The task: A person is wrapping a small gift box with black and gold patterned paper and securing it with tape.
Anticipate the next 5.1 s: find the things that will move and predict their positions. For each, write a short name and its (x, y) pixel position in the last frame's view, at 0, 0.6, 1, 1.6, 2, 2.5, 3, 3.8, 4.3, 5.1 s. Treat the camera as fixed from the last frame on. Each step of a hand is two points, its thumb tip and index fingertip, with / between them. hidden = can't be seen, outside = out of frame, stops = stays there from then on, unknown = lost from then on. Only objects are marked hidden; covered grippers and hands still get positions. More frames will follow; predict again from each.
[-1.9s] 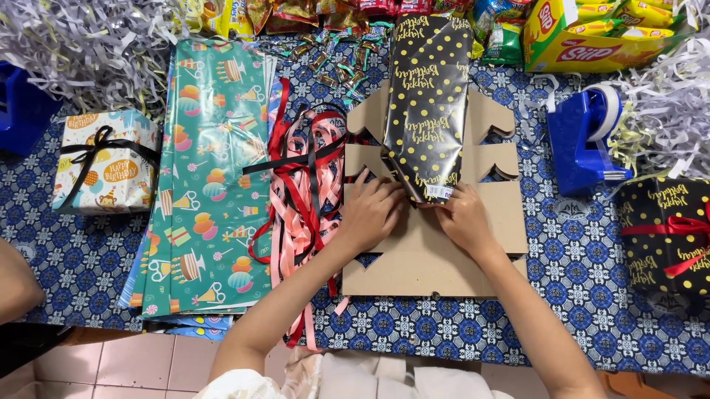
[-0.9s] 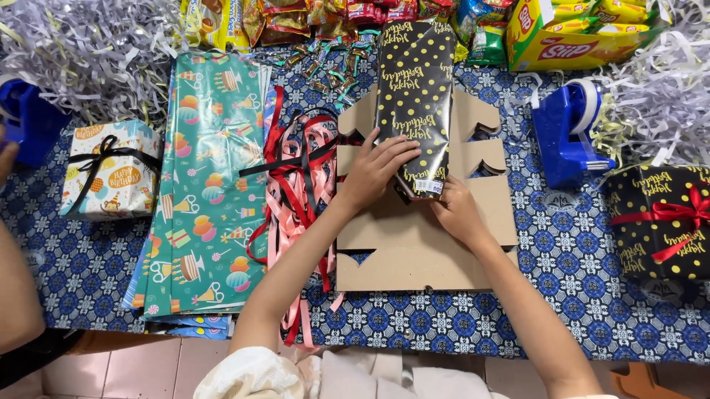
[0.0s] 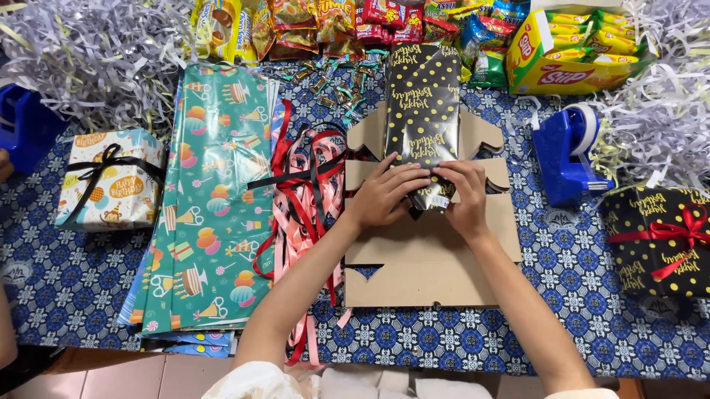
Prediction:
left hand: (412, 197)/(432, 179) (413, 191)/(428, 183) (417, 201)/(433, 189) (410, 193)/(428, 177) (411, 190)/(426, 175) (429, 216)/(436, 184) (412, 188)/(416, 183) (412, 185)/(414, 184) (412, 185)/(416, 184) (404, 170)/(408, 161)
right hand: (436, 180)/(434, 170) (437, 181)/(430, 172) (432, 178)/(433, 172) (454, 182)/(444, 173) (430, 187)/(436, 171) (443, 174)/(442, 175) (449, 173)/(460, 161) (428, 192)/(428, 193) (418, 205)/(419, 208) (430, 201)/(433, 195)

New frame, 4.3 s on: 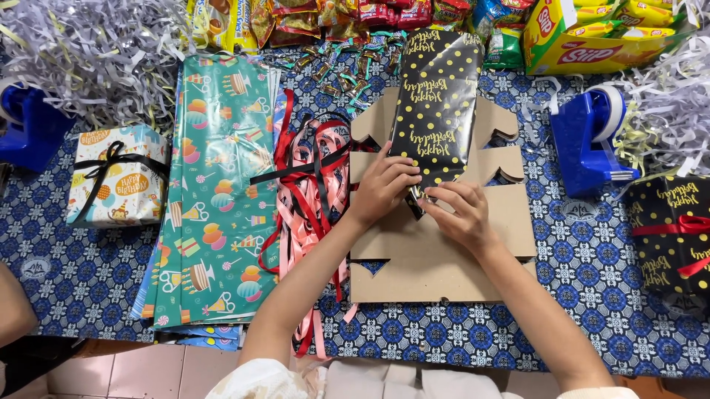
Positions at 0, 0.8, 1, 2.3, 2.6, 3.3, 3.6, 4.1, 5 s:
left hand: (418, 179)/(422, 177) (409, 163)/(414, 154) (404, 160)/(413, 158) (424, 189)/(428, 184) (419, 188)/(420, 179) (421, 184)/(435, 174) (412, 171)/(415, 175) (419, 192)/(427, 168) (408, 182)/(416, 147)
right hand: (423, 201)/(424, 204) (436, 197)/(439, 191) (434, 197)/(437, 193) (425, 200)/(424, 198) (440, 182)/(442, 169) (451, 173)/(444, 179) (440, 190)/(432, 178) (434, 187)/(467, 133) (420, 203)/(456, 134)

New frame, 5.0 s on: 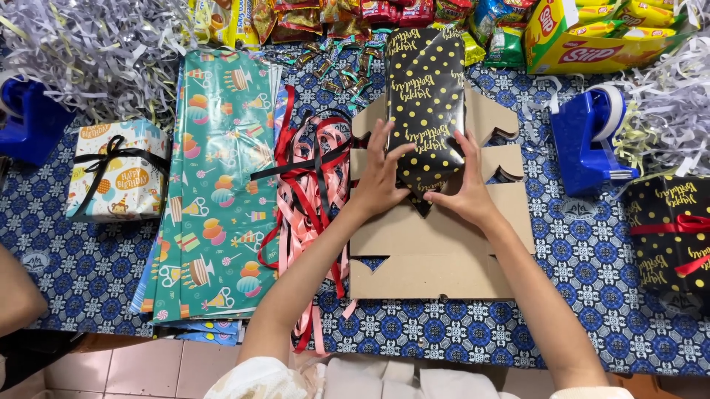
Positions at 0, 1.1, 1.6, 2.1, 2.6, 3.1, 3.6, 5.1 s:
gift box in black paper with gold dots, no ribbon: (426, 109) (436, 97) (426, 99) (432, 99) (424, 97) (429, 92) (426, 91) (433, 91)
left hand: (408, 179)/(416, 144) (429, 142)/(392, 94) (424, 131)/(380, 94) (436, 161)/(393, 93) (415, 138)/(378, 95) (411, 143)/(386, 90) (418, 139)/(382, 91) (418, 158)/(394, 111)
right hand: (420, 200)/(457, 132) (433, 154)/(484, 81) (442, 146)/(464, 86) (453, 131)/(447, 107) (442, 148)/(425, 139) (452, 136)/(430, 138) (442, 147)/(484, 86) (438, 168)/(475, 104)

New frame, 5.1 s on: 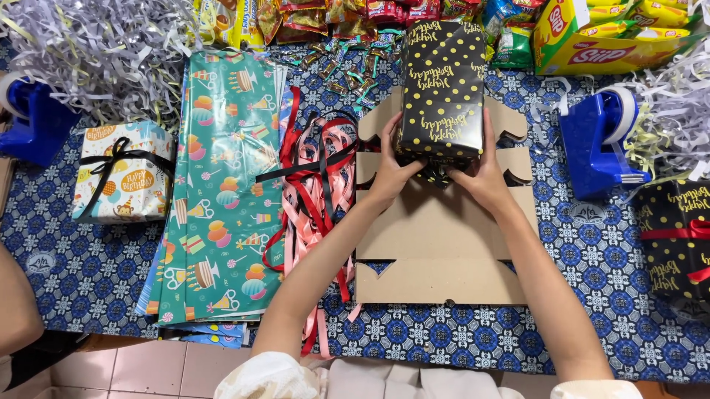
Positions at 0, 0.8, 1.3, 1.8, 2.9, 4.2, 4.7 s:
gift box in black paper with gold dots, no ribbon: (442, 93) (443, 91) (435, 88) (436, 88) (451, 125) (455, 136) (459, 138)
left hand: (426, 161)/(401, 113) (428, 158)/(402, 112) (423, 156)/(396, 111) (426, 156)/(397, 113) (444, 171)/(423, 137) (449, 185)/(460, 188) (442, 199)/(444, 180)
right hand: (446, 171)/(485, 106) (457, 160)/(451, 168) (436, 182)/(434, 166) (449, 170)/(432, 171) (469, 170)/(463, 171) (475, 171)/(481, 155) (482, 164)/(489, 167)

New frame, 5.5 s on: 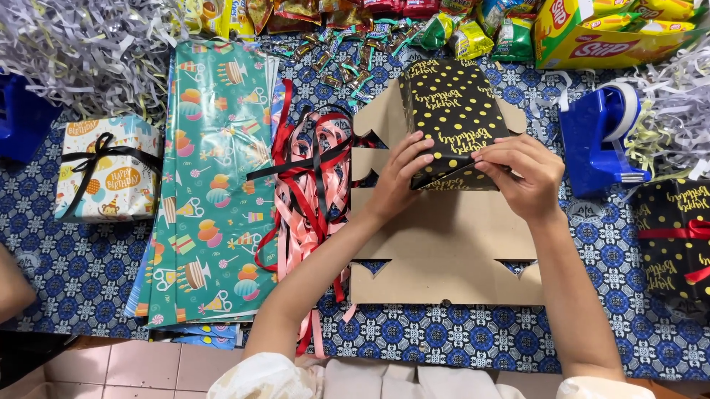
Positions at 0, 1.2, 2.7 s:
gift box in black paper with gold dots, no ribbon: (456, 122) (454, 128) (445, 107)
left hand: (432, 172)/(435, 155) (432, 186)/(445, 179) (448, 174)/(450, 157)
right hand: (472, 158)/(478, 162) (477, 151)/(494, 142) (448, 179)/(460, 129)

